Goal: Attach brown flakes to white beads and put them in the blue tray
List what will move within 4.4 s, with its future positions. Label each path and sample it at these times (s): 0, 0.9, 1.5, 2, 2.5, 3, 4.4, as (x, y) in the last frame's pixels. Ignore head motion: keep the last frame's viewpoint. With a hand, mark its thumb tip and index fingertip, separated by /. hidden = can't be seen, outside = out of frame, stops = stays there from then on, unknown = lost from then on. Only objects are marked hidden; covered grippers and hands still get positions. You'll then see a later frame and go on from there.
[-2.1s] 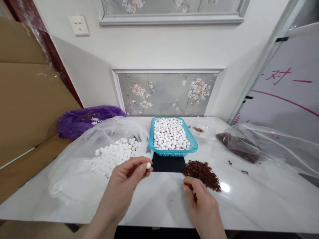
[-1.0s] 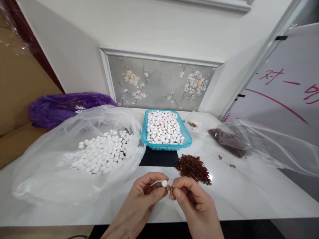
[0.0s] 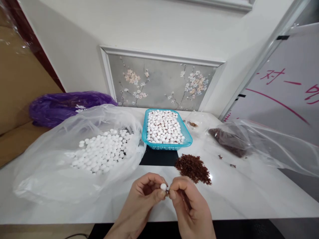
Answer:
left hand: (167, 191)/(164, 187) (168, 194)/(164, 192) (164, 183)/(166, 178) (166, 187)/(163, 183) (165, 190)/(161, 191) (163, 134)/(169, 128) (165, 178)/(165, 175)
right hand: (173, 189)/(170, 197) (174, 189)/(169, 199) (183, 184)/(180, 178) (174, 203)/(168, 208) (192, 179)/(189, 177) (194, 179)/(190, 177) (186, 188)/(183, 190)

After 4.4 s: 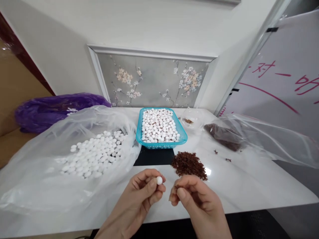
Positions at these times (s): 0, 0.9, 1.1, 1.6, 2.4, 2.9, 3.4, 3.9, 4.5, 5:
white bead: (159, 181) (160, 186) (161, 188) (162, 188) (159, 185) (160, 182) hidden hidden hidden hidden
small brown flake: (175, 188) (164, 188) (164, 189) hidden hidden (161, 186) hidden hidden hidden hidden
left hand: (159, 179)/(159, 176) (159, 184)/(161, 186) (160, 186)/(161, 186) (163, 187)/(162, 187) (163, 188)/(162, 183) (165, 187)/(163, 177) (164, 161)/(167, 159) (144, 139)/(151, 146) (109, 163)/(119, 161) (121, 153)/(125, 150)
right hand: (180, 188)/(177, 190) (169, 189)/(165, 198) (168, 190)/(165, 198) (165, 186)/(171, 188) (201, 179)/(200, 177) (180, 173)/(176, 171) (183, 174)/(179, 173) (181, 177)/(177, 174) stops

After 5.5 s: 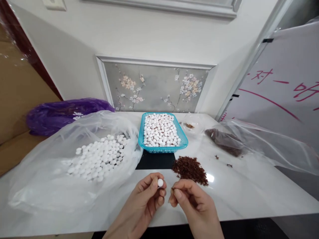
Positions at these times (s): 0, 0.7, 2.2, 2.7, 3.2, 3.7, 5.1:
white bead: (160, 183) (161, 187) (162, 191) (161, 188) (162, 187) (163, 192) hidden
small brown flake: (172, 189) (165, 188) hidden (162, 190) hidden hidden hidden
left hand: (160, 179)/(163, 179) (160, 182)/(164, 190) (162, 186)/(166, 189) (161, 183)/(165, 184) (165, 191)/(163, 181) (168, 192)/(167, 191) (157, 140)/(159, 126)
right hand: (175, 188)/(174, 192) (170, 191)/(166, 200) (167, 190)/(166, 199) (172, 183)/(172, 182) (197, 192)/(195, 191) (194, 185)/(191, 184) (190, 185)/(187, 179)

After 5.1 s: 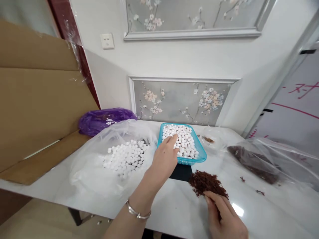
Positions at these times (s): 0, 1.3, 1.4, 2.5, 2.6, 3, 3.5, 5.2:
white bead: hidden (174, 192) (174, 192) (178, 198) (178, 198) (179, 197) (178, 193) hidden
left hand: (176, 147)/(179, 134) (174, 185)/(177, 195) (173, 185)/(177, 195) (177, 192)/(181, 200) (178, 191)/(182, 200) (179, 192)/(183, 200) (182, 197)/(180, 189) (179, 143)/(183, 139)
right hand: (208, 199)/(205, 192) (185, 197)/(182, 203) (185, 196)/(181, 202) (183, 199)/(182, 207) (182, 199)/(182, 207) (180, 194)/(186, 201) (210, 201)/(207, 208) (218, 203)/(219, 202)

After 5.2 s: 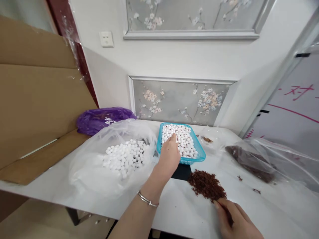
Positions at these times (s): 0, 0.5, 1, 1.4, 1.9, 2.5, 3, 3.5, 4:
small brown flake: hidden hidden hidden (189, 196) (185, 194) (181, 195) (181, 195) hidden hidden
left hand: (178, 143)/(183, 139) (129, 163)/(136, 164) (146, 162)/(148, 156) (177, 189)/(178, 185) (173, 183)/(177, 188) (177, 189)/(177, 190) (178, 191)/(178, 190) (180, 194)/(177, 193) (177, 187)/(178, 187)

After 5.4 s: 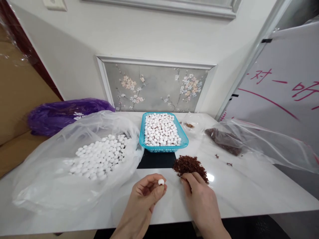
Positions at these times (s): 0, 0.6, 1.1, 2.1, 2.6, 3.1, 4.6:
white bead: hidden hidden hidden hidden (149, 177) (157, 184) (160, 187)
left hand: (165, 186)/(163, 180) (163, 137)/(166, 130) (119, 148)/(126, 150) (115, 159)/(122, 159) (146, 170)/(153, 177) (156, 182)/(157, 180) (160, 186)/(159, 185)
right hand: (185, 179)/(182, 180) (183, 180)/(182, 180) (186, 180)/(185, 180) (186, 181)/(184, 180) (189, 182)/(184, 179) (171, 191)/(169, 197) (168, 190)/(164, 199)

